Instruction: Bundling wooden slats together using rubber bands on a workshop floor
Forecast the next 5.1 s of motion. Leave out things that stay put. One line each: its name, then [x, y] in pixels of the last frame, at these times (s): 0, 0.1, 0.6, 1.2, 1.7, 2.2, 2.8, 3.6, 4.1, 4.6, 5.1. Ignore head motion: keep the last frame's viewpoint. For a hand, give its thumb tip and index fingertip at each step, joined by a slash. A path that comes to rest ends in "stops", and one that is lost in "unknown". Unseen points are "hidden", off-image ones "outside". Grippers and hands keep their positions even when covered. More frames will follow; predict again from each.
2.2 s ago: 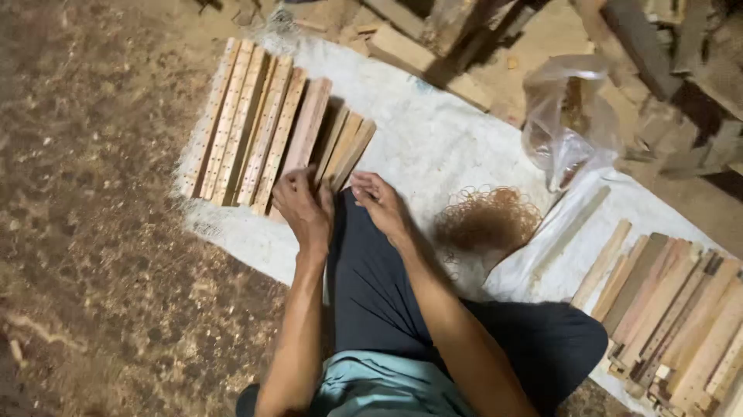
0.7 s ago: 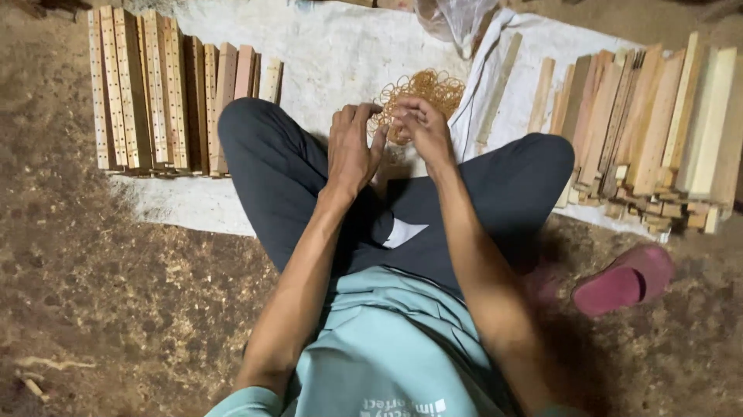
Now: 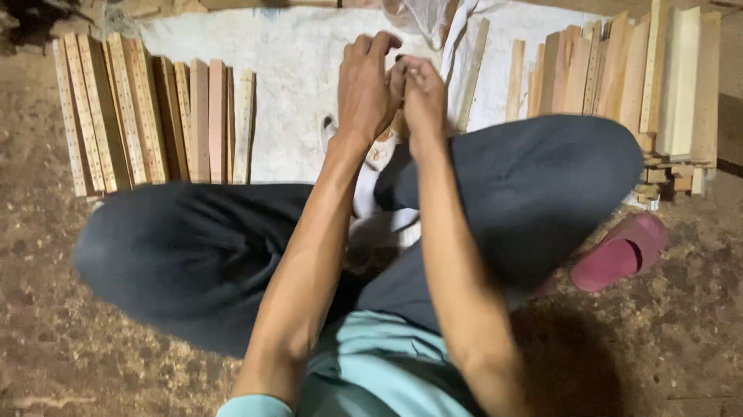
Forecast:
short tan drilled slat: [514, 83] [514, 83] [514, 83] [514, 83] [514, 83] [510, 75] [493, 97] [413, 73] [456, 87] [457, 90] [454, 95]
left hand: [396, 68]/[397, 44] [384, 63]/[386, 38] [398, 10]/outside [425, 26]/[427, 22] [444, 74]/[442, 73] [429, 44]/[438, 60] [455, 83]/[458, 88] [445, 60]/[446, 66] [482, 72]/[485, 79] [490, 71]/[487, 83] [487, 78]/[468, 87]
right hand: [404, 80]/[396, 60] [397, 71]/[389, 51] [406, 10]/[403, 4] [426, 20]/[426, 18] [484, 73]/[487, 66] [500, 61]/[504, 62] [486, 96]/[494, 93] [525, 73]/[535, 66] [540, 93]/[569, 87] [536, 101]/[574, 94] [496, 112]/[515, 106]

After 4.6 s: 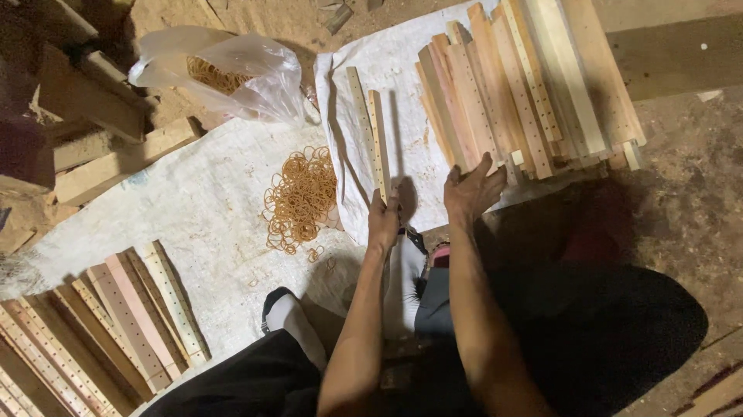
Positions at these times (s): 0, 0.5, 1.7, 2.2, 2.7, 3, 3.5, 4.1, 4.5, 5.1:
short tan drilled slat: [378, 148] [377, 150] [252, 194] [210, 211] [206, 221] [216, 238] [249, 225] [303, 207] [305, 212] [278, 207]
long tan drilled slat: hidden [436, 133] [196, 209] [134, 244] [172, 257] [197, 273] [216, 261] [248, 244] [244, 255] [221, 252]
short pale cream slat: hidden [425, 142] [402, 179] stops
long peach wooden slat: hidden [412, 118] [387, 142] stops
long pink wooden slat: hidden [406, 115] [382, 137] stops
orange rubber band: hidden hidden hidden hidden hidden hidden hidden [242, 204] [227, 225] [198, 241]
left hand: [395, 192]/[399, 198] [396, 191]/[383, 191] [218, 241]/[229, 231] [179, 273]/[180, 261] [172, 271]/[175, 255] [181, 264]/[192, 255] [223, 238]/[227, 247] [268, 248]/[266, 251] [267, 258]/[263, 258] [235, 250]/[235, 242]
right hand: [456, 171]/[489, 155] [423, 194]/[438, 181] [267, 245]/[275, 255] [212, 286]/[212, 262] [241, 299]/[238, 269] [258, 275]/[257, 270] [304, 218]/[302, 215] [245, 209]/[247, 204] [225, 229]/[231, 230] [215, 243]/[239, 254]

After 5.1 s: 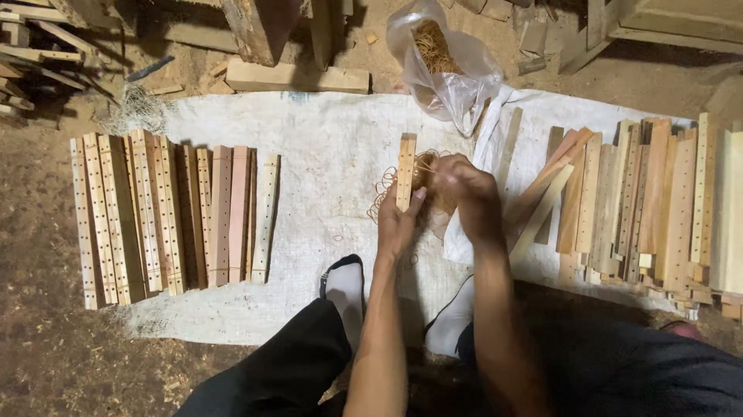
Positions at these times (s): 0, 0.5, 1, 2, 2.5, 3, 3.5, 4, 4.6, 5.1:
short tan drilled slat: [405, 176] [423, 184] [441, 194] [426, 181] [422, 187] [389, 199] [398, 199] [396, 198] [391, 196] [404, 196]
long tan drilled slat: [405, 185] [421, 188] [439, 198] [423, 182] [422, 185] [388, 195] [398, 196] [396, 194] [391, 192] [404, 192]
orange rubber band: [420, 166] [444, 169] [453, 175] [447, 173] hidden hidden hidden hidden hidden hidden
orange rubber band: hidden hidden hidden hidden hidden hidden hidden hidden [416, 252] [426, 200]
left hand: [425, 190]/[419, 184] [443, 197]/[424, 203] [456, 214]/[436, 213] [413, 179]/[418, 206] [446, 192]/[437, 189] [407, 186]/[405, 199] [422, 191]/[418, 201] [418, 188]/[414, 194] [415, 183]/[408, 197] [426, 189]/[422, 191]
right hand: [439, 175]/[446, 195] [439, 173]/[454, 143] [441, 181]/[449, 164] [437, 180]/[449, 155] [437, 169]/[447, 143] [419, 218]/[419, 210] [422, 216]/[420, 211] [422, 220]/[425, 215] [417, 252]/[416, 250] [432, 207]/[429, 204]

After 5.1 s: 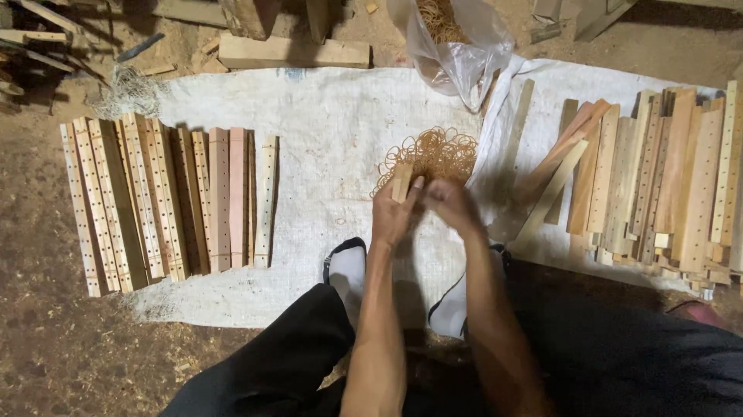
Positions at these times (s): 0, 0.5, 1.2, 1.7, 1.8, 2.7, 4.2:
short tan drilled slat: [401, 191] [417, 194] [384, 174] [372, 174] [377, 173] [425, 185] [457, 145]
long tan drilled slat: [401, 188] [419, 192] [383, 170] [371, 169] [376, 169] [426, 181] [442, 123]
orange rubber band: [425, 193] [429, 179] [393, 182] [401, 177] [405, 169] [431, 191] [405, 82]
left hand: [424, 184]/[420, 185] [437, 198]/[431, 186] [404, 173]/[403, 178] [392, 158]/[396, 167] [396, 161]/[398, 163] [440, 191]/[429, 184] [407, 88]/[401, 56]
right hand: [431, 202]/[428, 198] [432, 186]/[434, 184] [405, 199]/[408, 201] [459, 185]/[444, 212] [468, 173]/[462, 150] [448, 171]/[463, 131] [482, 212]/[477, 192]

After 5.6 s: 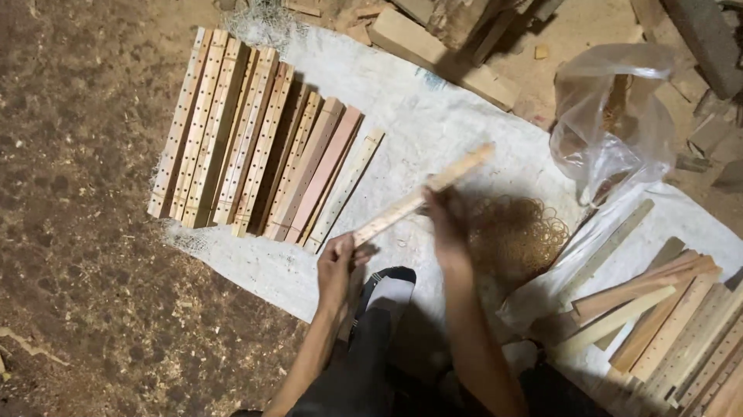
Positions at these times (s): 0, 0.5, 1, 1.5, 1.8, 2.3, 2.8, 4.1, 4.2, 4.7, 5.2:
short tan drilled slat: [401, 211] [327, 194] [332, 188] stops
long tan drilled slat: [412, 202] [333, 182] stops
short pale cream slat: [613, 321] [613, 321] [613, 321] [613, 321] [613, 321] [620, 286] [599, 277] [578, 285] [596, 261] [581, 258] [592, 217]
long peach wooden slat: [644, 286] [644, 286] [644, 286] [644, 286] [644, 286] [644, 286] [644, 286] [644, 286] [644, 286] [670, 274] [707, 278]
long pink wooden slat: [641, 278] [641, 278] [641, 278] [641, 278] [641, 278] [641, 278] [641, 278] [641, 278] [641, 278] [677, 270] [726, 303]
left hand: [354, 236]/[358, 235] [311, 237]/[312, 246] [338, 228]/[333, 235] [427, 247]/[427, 245] [511, 280]/[497, 271] [655, 330]/[684, 318] [608, 360]/[602, 352] [598, 292]/[619, 293] [607, 302]/[614, 302] [637, 333]/[624, 325] [649, 308]/[629, 299]
right hand: [423, 187]/[429, 181] [342, 174]/[355, 160] [346, 169]/[363, 147] [434, 216]/[440, 205] [532, 263]/[535, 256] [638, 335]/[646, 334] [593, 337]/[612, 345] outside/[736, 378] outside/[728, 380] [609, 295]/[654, 306] [669, 327]/[687, 321]

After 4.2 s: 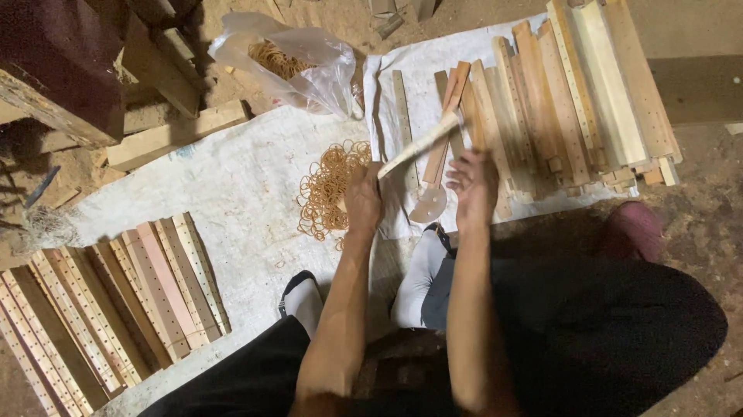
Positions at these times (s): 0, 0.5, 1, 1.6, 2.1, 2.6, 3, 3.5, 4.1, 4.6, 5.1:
short pale cream slat: [418, 146] [409, 151] [381, 124] [313, 97] [446, 115] [464, 144] [460, 163] [455, 164] [458, 165] [432, 166] [343, 169]
long peach wooden slat: [447, 122] [447, 113] [439, 98] [380, 144] [444, 163] [449, 178] [451, 185] [447, 189] [446, 189] [433, 178] [343, 172]
left hand: [378, 177]/[387, 171] [406, 177]/[406, 178] [385, 158]/[389, 161] [335, 137]/[339, 136] [421, 174]/[423, 172] [443, 203]/[439, 184] [447, 220]/[445, 193] [450, 231]/[443, 205] [446, 230]/[443, 198] [442, 205]/[435, 183] [344, 176]/[343, 185]
right hand: [475, 152]/[468, 149] [417, 163]/[440, 143] [425, 153]/[435, 137] [410, 165]/[394, 163] [451, 141]/[446, 129] [484, 126]/[478, 148] [492, 126]/[485, 152] [470, 136]/[463, 144] [475, 131]/[467, 155] [418, 145]/[417, 153] [362, 184]/[360, 174]

